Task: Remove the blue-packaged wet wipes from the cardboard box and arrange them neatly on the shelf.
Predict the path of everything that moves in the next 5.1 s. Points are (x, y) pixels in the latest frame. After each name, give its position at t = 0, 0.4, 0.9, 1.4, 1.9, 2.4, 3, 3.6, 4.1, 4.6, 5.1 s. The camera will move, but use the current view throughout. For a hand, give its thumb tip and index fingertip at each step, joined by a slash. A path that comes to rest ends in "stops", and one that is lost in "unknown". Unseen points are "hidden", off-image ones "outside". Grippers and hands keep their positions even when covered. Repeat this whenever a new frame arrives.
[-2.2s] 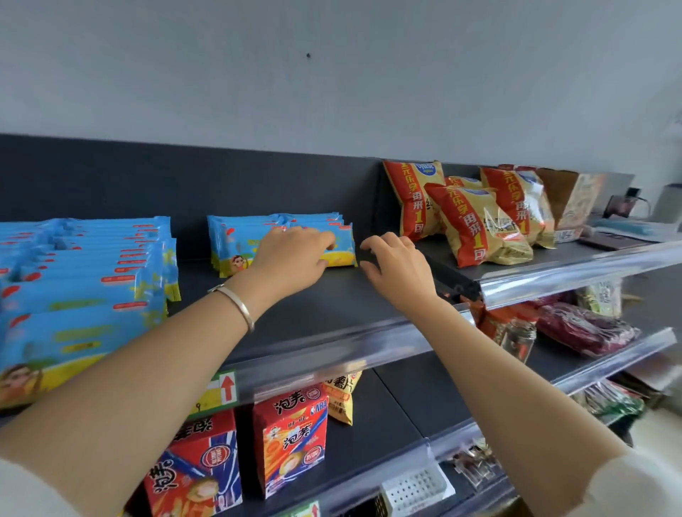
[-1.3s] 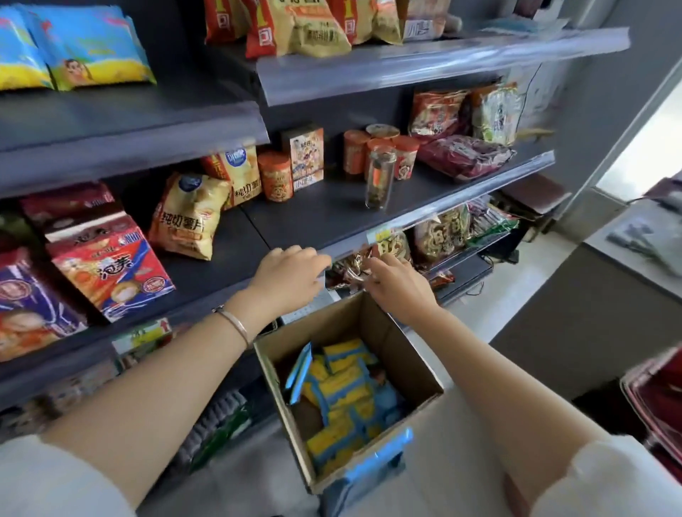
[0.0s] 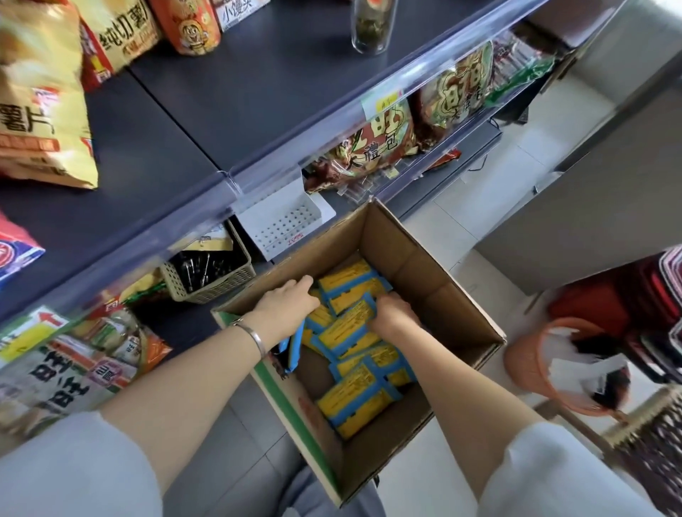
blue and yellow wet wipes pack: (295, 346) (292, 347) (294, 353) (295, 352) (292, 345) (301, 324) (280, 201) hidden hidden outside outside
blue and yellow wet wipes pack: (348, 328) (352, 302) (363, 331) (368, 329) (371, 355) (375, 322) (402, 200) hidden hidden outside outside
left hand: (313, 300)/(312, 289) (293, 310)/(300, 314) (293, 313)/(304, 303) (311, 325)/(306, 295) (293, 316)/(306, 284) (294, 293)/(326, 252) (264, 176)/(273, 159) unknown
right hand: (370, 319)/(376, 297) (366, 298)/(365, 279) (378, 355)/(370, 335) (386, 339)/(392, 302) (372, 342)/(348, 326) (387, 306)/(363, 295) (419, 189)/(407, 139) unknown

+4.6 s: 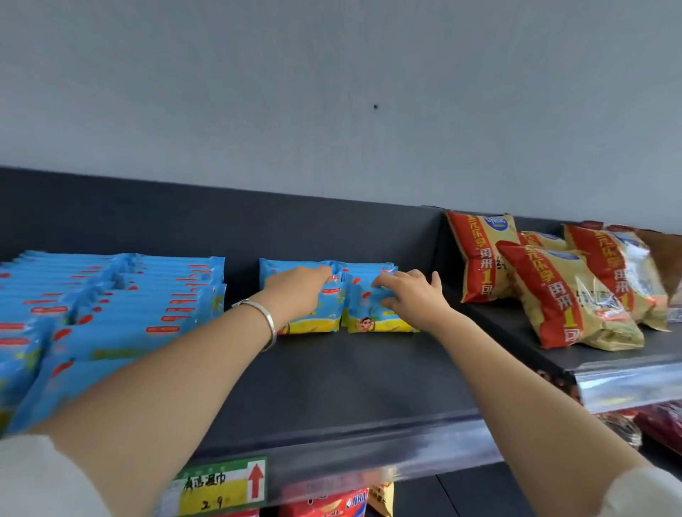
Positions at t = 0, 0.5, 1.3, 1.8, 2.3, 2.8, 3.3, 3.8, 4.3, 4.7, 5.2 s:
blue and yellow wet wipes pack: (317, 308) (303, 297) stops
blue and yellow wet wipes pack: (376, 305) (367, 301) (370, 301) (392, 301) (370, 293) stops
left hand: (305, 284)/(321, 277) (308, 301)/(332, 257) (330, 316)/(336, 262) (374, 305)/(376, 278) (571, 432)/(567, 412) outside outside outside outside outside outside
right hand: (386, 297)/(373, 282) (383, 305)/(369, 269) (383, 310)/(376, 268) (410, 317)/(409, 290) (601, 448)/(604, 439) outside outside outside outside outside outside

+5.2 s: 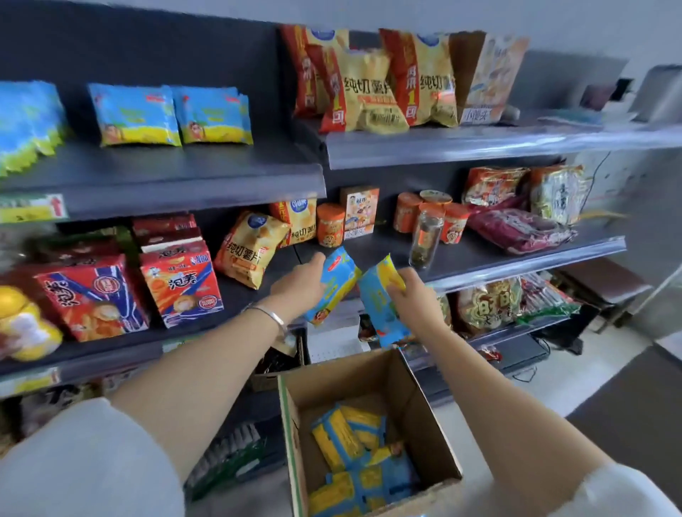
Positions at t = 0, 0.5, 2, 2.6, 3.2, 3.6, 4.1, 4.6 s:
blue and yellow wet wipes pack: (334, 282) (250, 166) (146, 123) (146, 126) (141, 120) stops
blue and yellow wet wipes pack: (384, 301) (308, 198) (227, 123) (219, 126) (213, 121) stops
left hand: (323, 280)/(318, 270) (230, 166)/(234, 143) (131, 104)/(145, 79) (135, 121)/(159, 86) (136, 117)/(156, 86) (196, 113)/(206, 102) (329, 229)/(338, 219) (359, 352)/(361, 348)
right hand: (391, 284)/(395, 278) (324, 190)/(316, 181) (230, 116)/(242, 94) (216, 127)/(246, 118) (221, 124)/(241, 110) (228, 128)/(239, 106) (349, 244)/(361, 226) (393, 370)/(396, 355)

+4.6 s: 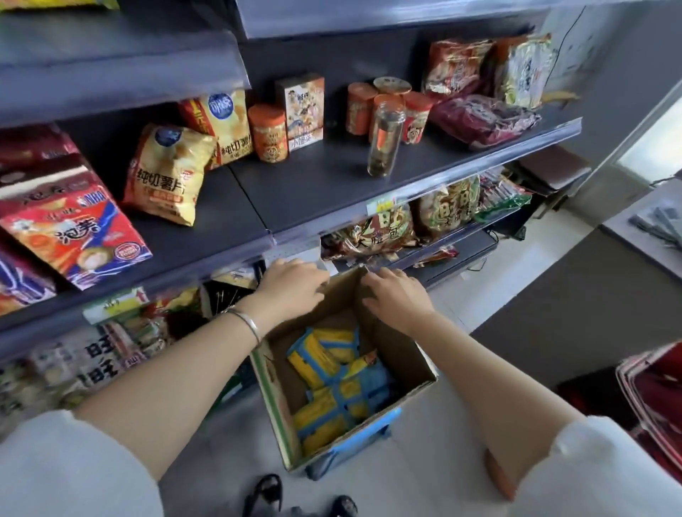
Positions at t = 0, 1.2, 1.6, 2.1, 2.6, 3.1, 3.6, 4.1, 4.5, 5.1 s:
blue and yellow wet wipes pack: (313, 360) (313, 371) (321, 348) (324, 260) (290, 151) (154, 12) outside outside outside outside
blue and yellow wet wipes pack: (338, 343) (329, 345) (340, 334) (363, 292) (356, 191) (281, 142) outside (42, 7) (69, 29) (76, 28)
left hand: (325, 287)/(327, 281) (303, 348)/(315, 350) (314, 338)/(322, 330) (320, 252)/(321, 243) (292, 147)/(290, 124) (155, 27)/outside outside outside outside outside
right hand: (364, 298)/(365, 281) (347, 340)/(340, 325) (352, 335)/(347, 326) (370, 278)/(371, 268) (371, 184)/(377, 172) (300, 128)/(302, 114) outside (100, 22)/outside (44, 9)/outside (8, 10)/outside

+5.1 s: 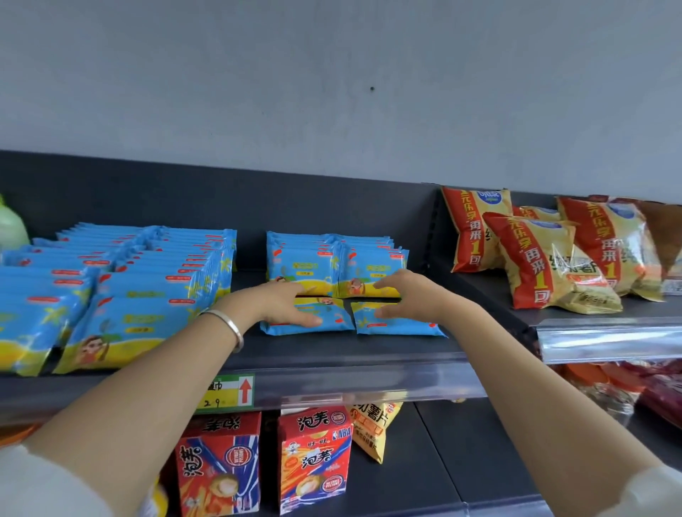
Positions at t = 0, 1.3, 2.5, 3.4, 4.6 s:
blue and yellow wet wipes pack: (309, 317) (312, 273) (303, 276) stops
blue and yellow wet wipes pack: (394, 319) (394, 319) (388, 275) (371, 278) (361, 304)
left hand: (323, 318)/(311, 286) (307, 260)/(317, 240) (378, 289)/(379, 265) (327, 288)/(330, 262) (449, 331)/(448, 324)
right hand: (371, 312)/(371, 282) (379, 322)/(383, 293) (397, 261)/(386, 269) (385, 270)/(377, 250) (481, 345)/(481, 318)

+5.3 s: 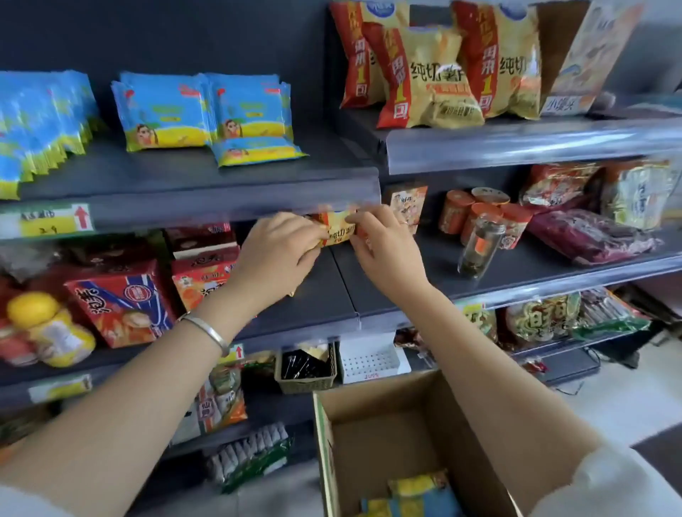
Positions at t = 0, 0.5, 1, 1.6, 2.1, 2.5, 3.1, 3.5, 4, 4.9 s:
blue and yellow wet wipes pack: hidden (415, 510) outside (411, 470) (411, 415) (384, 417) (372, 424) (393, 407) (418, 285) (87, 53)
blue and yellow wet wipes pack: hidden outside outside outside outside outside outside (396, 489) (471, 323) (234, 107)
left hand: (314, 250)/(320, 243) (397, 397)/(403, 390) (393, 484)/(394, 473) (379, 452)/(403, 448) (394, 417)/(398, 408) (377, 407)/(376, 398) (368, 420)/(365, 413) (388, 397)/(385, 387) (392, 272)/(387, 261) (141, 89)/(126, 70)
right hand: (358, 237)/(351, 221) (415, 407)/(408, 390) (433, 510)/(428, 495) (425, 464)/(429, 465) (431, 427)/(423, 432) (404, 476)/(405, 473) outside/(375, 505) (402, 482)/(404, 461) (483, 311)/(490, 295) (282, 105)/(289, 94)

